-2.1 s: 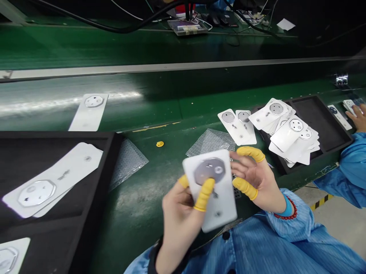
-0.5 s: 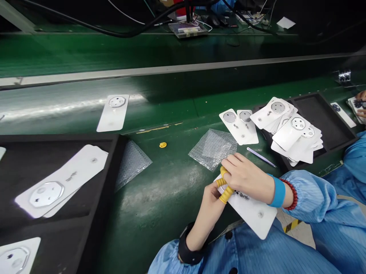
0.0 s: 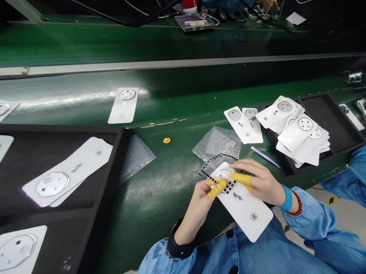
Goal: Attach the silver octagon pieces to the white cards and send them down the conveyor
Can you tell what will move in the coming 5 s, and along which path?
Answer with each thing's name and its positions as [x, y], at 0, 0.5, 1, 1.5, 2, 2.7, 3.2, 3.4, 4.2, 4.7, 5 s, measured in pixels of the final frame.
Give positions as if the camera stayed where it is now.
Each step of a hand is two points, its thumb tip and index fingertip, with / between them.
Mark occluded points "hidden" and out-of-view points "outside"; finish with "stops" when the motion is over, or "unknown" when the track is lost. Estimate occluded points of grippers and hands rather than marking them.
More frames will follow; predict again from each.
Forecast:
white card with silver octagon: [241, 202] [236, 194] [230, 196] [205, 207] [232, 225] [228, 224] [233, 230] [231, 231] [229, 232] [231, 229] [231, 229]
clear sheet of black dot stickers: [218, 172] [216, 170] [214, 167] [216, 158] stops
left hand: [232, 183]/[230, 186] [233, 184]/[231, 187] [225, 180]/[223, 185] [192, 197]/[180, 184] [215, 201]/[219, 187] [213, 208]/[220, 204] [216, 206]/[224, 209] [217, 205]/[228, 208] [214, 197]/[222, 198] [215, 203]/[216, 218] [219, 203]/[218, 220]
right hand: [242, 179]/[229, 180] [231, 183]/[227, 183] [235, 182]/[227, 185] [233, 185]/[229, 187] [223, 199]/[216, 204] [220, 203]/[215, 211] [219, 207]/[219, 175] [221, 205]/[216, 178] [218, 208]/[211, 177] [218, 206]/[211, 177] [221, 205]/[210, 178]

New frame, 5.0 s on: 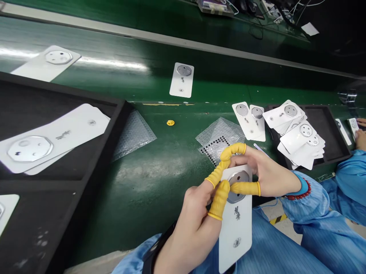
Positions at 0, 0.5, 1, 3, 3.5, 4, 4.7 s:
white card with silver octagon: [236, 215] [237, 217] [229, 215] [297, 143] [304, 140] stops
white card with silver octagon: [182, 80] [182, 80] [182, 80] [182, 80] [227, 80] [194, 191] [207, 188]
clear sheet of black dot stickers: [216, 150] [216, 150] [216, 150] [216, 150] [217, 155] [223, 186] [220, 178]
left hand: [229, 189]/[226, 205] [229, 179]/[233, 178] [230, 179]/[231, 184] [220, 101]/[215, 95] [225, 78]/[219, 75] [194, 171]/[197, 180] [212, 182]/[211, 192]
right hand: [231, 192]/[223, 164] [230, 189]/[223, 158] [227, 191]/[218, 160] [316, 128]/[319, 123] [224, 166]/[220, 159] [253, 180]/[239, 176] [218, 183]/[212, 184]

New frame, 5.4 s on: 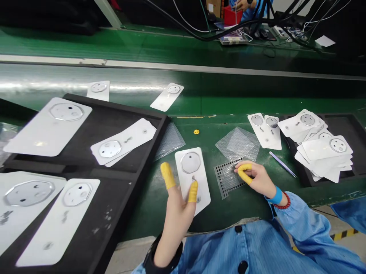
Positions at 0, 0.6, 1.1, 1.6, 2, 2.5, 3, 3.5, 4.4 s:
white card with silver octagon: [193, 180] [236, 187] [240, 190] [239, 202] [236, 198] [196, 190] [236, 197] [231, 191] [241, 193]
clear sheet of black dot stickers: [230, 177] [225, 167] [225, 167] [225, 167] [225, 167] [237, 179] [251, 186] [242, 176] [240, 165]
left hand: [203, 182]/[183, 166] [234, 199]/[227, 178] [237, 205]/[230, 183] [240, 196]/[232, 174] [244, 184]/[234, 175] [197, 174]/[195, 167] [240, 183]/[239, 185] [232, 179]/[233, 186] [238, 193]/[238, 198]
right hand: [239, 173]/[237, 174] [244, 181]/[240, 181] [245, 181]/[251, 159] [243, 187]/[241, 162] [241, 181]/[237, 161] [249, 177]/[242, 175] [257, 174]/[245, 173] [240, 184]/[234, 189] [247, 183]/[243, 183]

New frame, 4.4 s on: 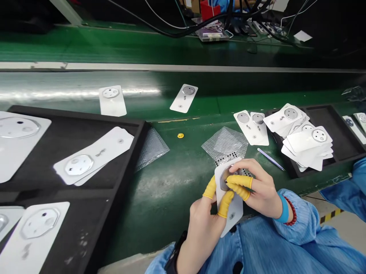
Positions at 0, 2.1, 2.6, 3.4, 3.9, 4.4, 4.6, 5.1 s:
white card with silver octagon: [229, 196] [291, 145] [306, 142] stops
white card with silver octagon: [184, 98] [184, 98] [209, 92] [227, 176] [214, 196] [210, 204] [214, 202] [208, 208]
clear sheet of black dot stickers: [225, 160] [225, 160] [225, 160] [233, 179] [228, 187] [229, 184] stops
right hand: [232, 185]/[228, 186] [304, 135]/[307, 127] [249, 153]/[248, 143] [241, 180]/[233, 179] [227, 187]/[223, 187] [228, 193]/[224, 195] [228, 195]/[228, 198] [231, 189]/[223, 187]

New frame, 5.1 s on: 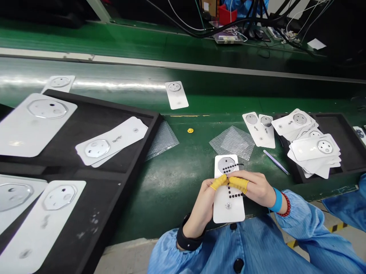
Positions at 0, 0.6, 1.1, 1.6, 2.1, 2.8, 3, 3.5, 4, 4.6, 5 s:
white card with silver octagon: [228, 189] [225, 185] [224, 182] [189, 177] [225, 189] [227, 195] [227, 190] [224, 193] [187, 187] [245, 209] [238, 189]
clear sheet of black dot stickers: [234, 180] [233, 175] [233, 172] [235, 175] [244, 178] [244, 178] [244, 178] [244, 178] [235, 177] [239, 175] [236, 171]
left hand: [228, 179]/[220, 183] [226, 180]/[222, 184] [226, 178]/[222, 183] [202, 180]/[197, 167] [229, 196]/[218, 169] [227, 192]/[222, 169] [229, 184]/[227, 174] [228, 186]/[223, 177] [188, 174]/[173, 160] [237, 184]/[234, 187] [236, 180]/[233, 175]
right hand: [237, 186]/[229, 183] [223, 188]/[228, 191] [223, 184]/[226, 189] [235, 171]/[234, 172] [229, 180]/[229, 179] [229, 179]/[238, 163] [234, 176]/[236, 166] [230, 181]/[228, 172] [240, 180]/[235, 172] [253, 174]/[238, 180] [241, 174]/[237, 179]

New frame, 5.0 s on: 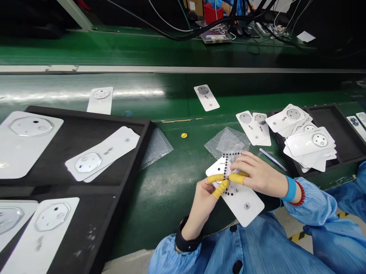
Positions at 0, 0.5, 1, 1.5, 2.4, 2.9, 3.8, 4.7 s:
white card with silver octagon: [235, 192] [228, 190] [230, 192] [218, 182] [224, 196] [231, 195] [237, 206] [238, 211]
clear sheet of black dot stickers: [232, 174] [215, 163] [217, 164] [216, 156] [218, 154] stops
left hand: [232, 183]/[230, 178] [220, 179]/[222, 183] [217, 180]/[219, 185] [200, 181]/[189, 168] [226, 196]/[224, 191] [224, 199]/[228, 208] [238, 202]/[239, 206] [239, 202]/[240, 207]
right hand: [237, 176]/[233, 181] [224, 182]/[220, 183] [223, 185]/[223, 189] [233, 167]/[228, 167] [224, 187]/[217, 189] [231, 185]/[230, 186] [231, 192]/[229, 168] [232, 191]/[228, 172]

